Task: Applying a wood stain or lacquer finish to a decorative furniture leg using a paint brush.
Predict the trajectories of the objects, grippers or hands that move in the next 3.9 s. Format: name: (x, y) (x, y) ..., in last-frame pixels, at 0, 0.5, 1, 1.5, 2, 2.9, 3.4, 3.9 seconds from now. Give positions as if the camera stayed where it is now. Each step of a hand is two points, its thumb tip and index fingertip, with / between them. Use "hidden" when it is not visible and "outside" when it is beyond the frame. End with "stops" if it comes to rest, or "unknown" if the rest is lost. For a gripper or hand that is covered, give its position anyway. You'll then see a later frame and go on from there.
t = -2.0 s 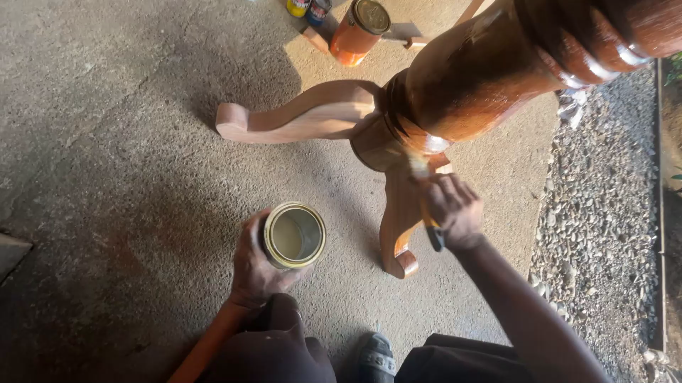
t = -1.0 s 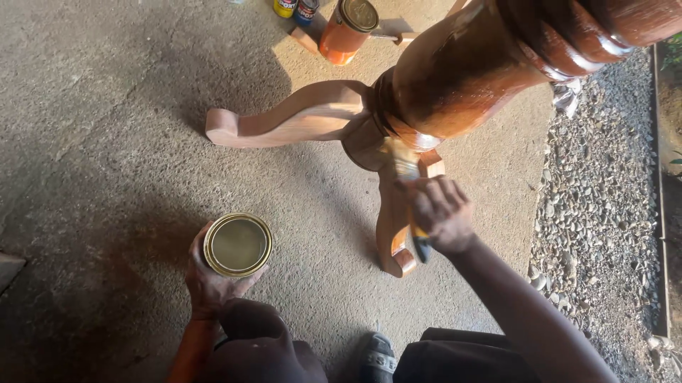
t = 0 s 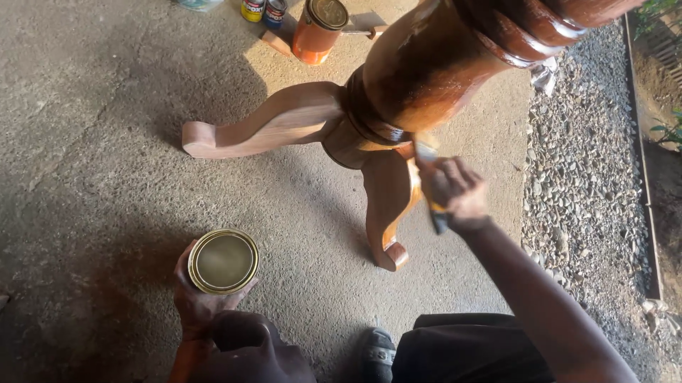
yellow-handled paint brush: (430, 186) (370, 212) (390, 212) (424, 196) (407, 209) (392, 204) (338, 208) (333, 207)
left hand: (254, 283)/(192, 246) (250, 280)/(189, 247) (242, 275)/(194, 248) (243, 279)/(190, 253) (254, 291)/(197, 253) (252, 281)/(192, 248) (241, 277)/(188, 249) (228, 269)/(184, 252)
right hand: (427, 183)/(425, 166) (367, 212)/(365, 202) (389, 206)/(387, 195) (421, 192)/(418, 187) (392, 192)/(401, 188) (385, 193)/(394, 182) (335, 206)/(330, 194) (335, 199)/(335, 200)

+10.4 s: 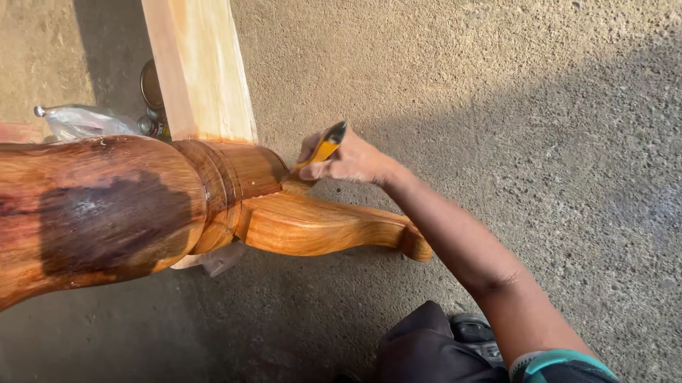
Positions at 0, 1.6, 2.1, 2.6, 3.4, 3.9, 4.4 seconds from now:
green and yellow open lacquer can: hidden hidden hidden (70, 382) (99, 346) (141, 310) (158, 307)
yellow-handled paint brush: (318, 156) (246, 107) (282, 148) (188, 231) (172, 299) (164, 310) (249, 260)
right hand: (306, 174)/(307, 169) (229, 115)/(242, 102) (264, 144)/(268, 143) (170, 238)/(188, 231) (133, 291)/(161, 275) (146, 312)/(161, 294) (237, 255)/(250, 244)

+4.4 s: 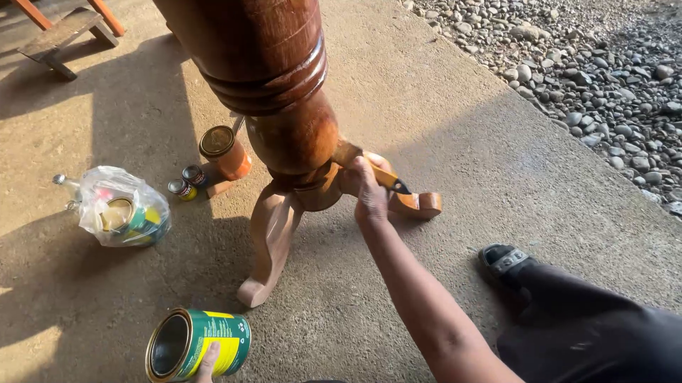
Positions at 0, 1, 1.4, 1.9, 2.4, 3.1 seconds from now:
green and yellow open lacquer can: (198, 346) (201, 344) (205, 348) (195, 357) (196, 357) (175, 359)
yellow-handled paint brush: (369, 168) (291, 215) (256, 209) (259, 145) (301, 160) (305, 169)
left hand: (215, 340)/(184, 324) (216, 342)/(177, 338) (224, 342)/(178, 348) (221, 351)/(171, 360) (222, 353)/(169, 367) (199, 354)/(140, 362)
right hand: (365, 160)/(369, 156) (287, 206)/(288, 200) (259, 199)/(258, 194) (243, 172)/(254, 160) (288, 171)/(282, 160) (312, 181)/(290, 154)

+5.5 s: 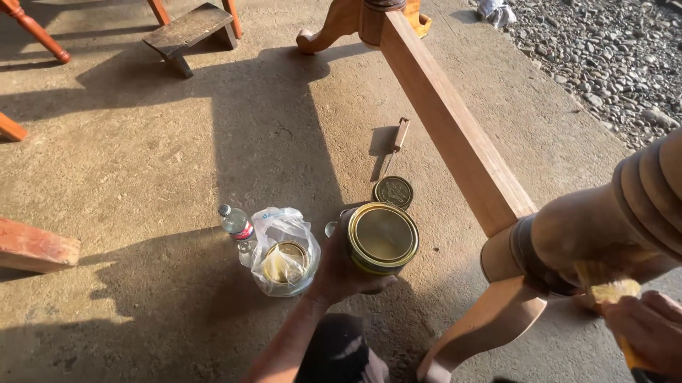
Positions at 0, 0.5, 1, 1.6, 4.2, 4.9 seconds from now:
green and yellow open lacquer can: (380, 239) (471, 252) (482, 240) (397, 252) (247, 170) hidden
yellow-handled paint brush: (623, 324) (649, 322) outside (427, 274) (516, 298) (580, 296)
left hand: (395, 277)/(369, 205) (492, 293)/(449, 208) (485, 289)/(471, 204) (389, 287)/(394, 221) (238, 207)/(233, 169) unknown

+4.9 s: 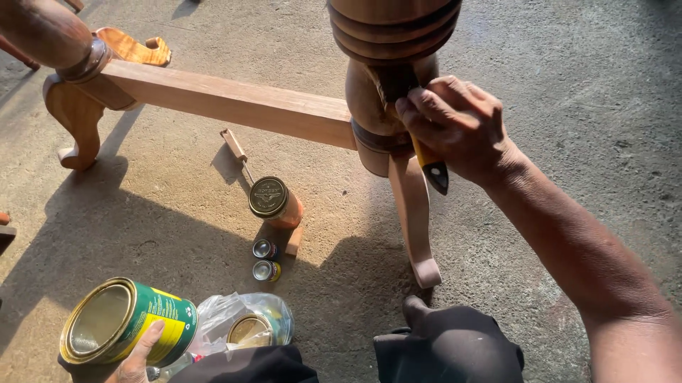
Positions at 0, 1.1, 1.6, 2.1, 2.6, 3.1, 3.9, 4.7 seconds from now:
green and yellow open lacquer can: hidden (143, 315) (134, 320) (145, 308) (148, 301) (149, 303) (143, 311) (104, 324)
yellow-handled paint brush: (418, 133) (423, 148) (404, 143) (355, 165) (328, 154) (378, 149) (376, 159) (373, 154)
right hand: (406, 120)/(403, 104) (427, 128)/(431, 122) (393, 147)/(391, 142) (357, 160)/(355, 159) (334, 152)/(326, 143) (371, 151)/(369, 142) (370, 158)/(366, 150) (363, 163)/(365, 154)

